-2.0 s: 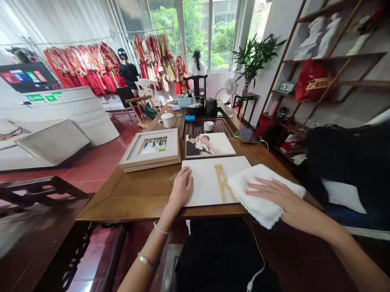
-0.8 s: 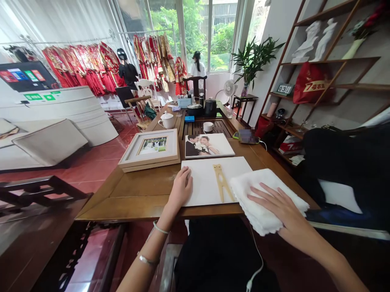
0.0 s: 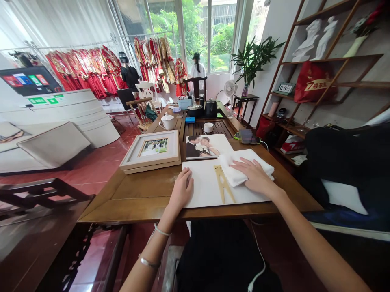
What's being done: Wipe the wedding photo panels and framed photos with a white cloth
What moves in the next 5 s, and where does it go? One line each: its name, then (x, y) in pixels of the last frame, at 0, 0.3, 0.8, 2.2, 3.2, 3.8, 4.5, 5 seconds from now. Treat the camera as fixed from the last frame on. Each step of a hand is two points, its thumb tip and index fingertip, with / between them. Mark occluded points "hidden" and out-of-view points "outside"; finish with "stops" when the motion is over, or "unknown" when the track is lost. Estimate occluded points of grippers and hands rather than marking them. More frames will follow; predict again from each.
white cloth: (245, 166) (260, 194) (244, 168) (228, 167) (235, 170) (233, 193) (216, 166) (224, 196)
right hand: (250, 180)/(230, 168) (275, 215)/(240, 195) (249, 183)/(228, 169) (224, 175)/(216, 164) (233, 182)/(222, 168) (244, 215)/(215, 200) (219, 176)/(205, 165) (239, 215)/(210, 204)

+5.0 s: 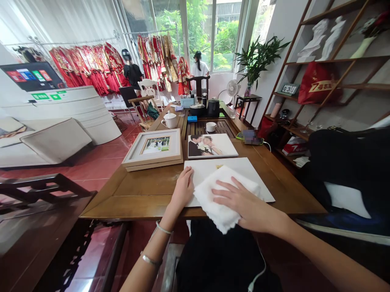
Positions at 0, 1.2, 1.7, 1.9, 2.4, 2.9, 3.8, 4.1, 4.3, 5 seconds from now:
white cloth: (225, 195) (227, 201) (216, 171) (209, 170) (225, 209) (253, 171) (271, 197) (257, 169) (253, 163) (266, 193)
left hand: (191, 176)/(196, 170) (189, 178)/(193, 173) (190, 175)/(192, 169) (190, 172)/(188, 163) (191, 172)/(196, 171) stops
right hand: (240, 215)/(211, 203) (238, 221)/(208, 203) (219, 184)/(200, 168) (210, 183)/(192, 171) (250, 234)/(205, 216) (257, 185)/(234, 167) (281, 215)/(249, 197) (260, 181)/(240, 165) (255, 175)/(236, 161) (279, 213)/(243, 193)

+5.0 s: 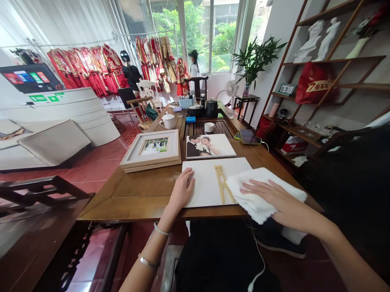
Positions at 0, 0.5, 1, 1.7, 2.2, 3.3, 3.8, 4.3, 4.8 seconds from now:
white cloth: (264, 193) (243, 164) (263, 200) (235, 165) (236, 188) (224, 183) (226, 181) (218, 171) (227, 198)
right hand: (277, 212)/(242, 193) (241, 174)/(226, 161) (279, 224)/(238, 197) (230, 174)/(219, 161) (247, 209)/(215, 189) (230, 202)/(204, 185) (236, 198)/(211, 184) (220, 185)/(201, 172) (243, 221)/(208, 204)

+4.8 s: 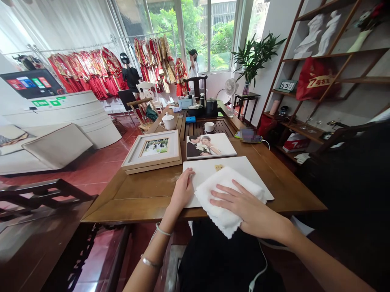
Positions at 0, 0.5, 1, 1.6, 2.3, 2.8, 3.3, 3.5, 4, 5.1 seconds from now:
white cloth: (229, 198) (218, 169) (224, 192) (215, 170) (221, 203) (238, 178) (247, 170) (260, 189) (252, 171) (255, 174)
right hand: (246, 220)/(210, 204) (222, 181)/(203, 169) (238, 212)/(205, 196) (217, 183)/(200, 170) (236, 227)/(201, 209) (247, 195)/(221, 177) (252, 185)/(231, 169) (272, 211)/(239, 188) (255, 186)/(236, 169) (261, 191)/(237, 173)

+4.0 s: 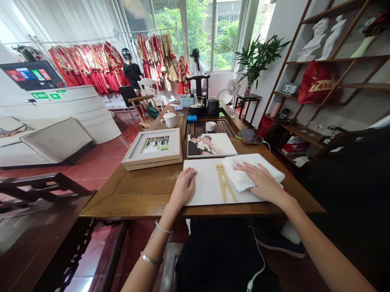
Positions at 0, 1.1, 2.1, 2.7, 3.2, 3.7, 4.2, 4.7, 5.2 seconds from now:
white cloth: (252, 172) (254, 175) (260, 189) (245, 171) (257, 188) (237, 165) (248, 195) (236, 172) (229, 179)
right hand: (255, 186)/(236, 169) (260, 191)/(237, 173) (271, 209)/(239, 186) (245, 183)/(228, 169) (266, 208)/(237, 186) (233, 174)/(222, 161) (261, 219)/(227, 195) (237, 186)/(219, 169) (236, 198)/(211, 181)

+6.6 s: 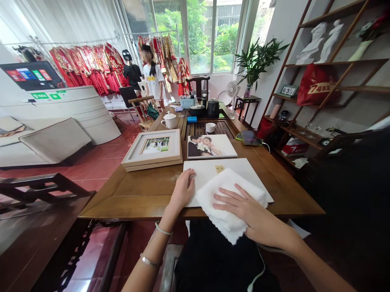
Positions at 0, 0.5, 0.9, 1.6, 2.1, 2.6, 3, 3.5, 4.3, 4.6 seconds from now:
white cloth: (231, 202) (219, 167) (219, 186) (216, 171) (216, 192) (218, 177) (207, 174) (231, 208) (249, 168) (265, 197)
left hand: (192, 179)/(197, 175) (192, 179)/(195, 174) (188, 174)/(189, 167) (189, 174)/(192, 170) (185, 172)/(189, 169) (187, 172)/(192, 171) (188, 172)/(185, 163) (190, 172)/(192, 168) (193, 179)/(194, 172) (193, 179)/(194, 172)
right hand: (252, 226)/(213, 209) (222, 179)/(206, 166) (228, 206)/(202, 191) (220, 184)/(201, 171) (227, 212)/(199, 198) (226, 193)/(204, 181) (210, 190)/(190, 179) (252, 230)/(217, 217) (253, 182)/(235, 167) (278, 220)/(245, 196)

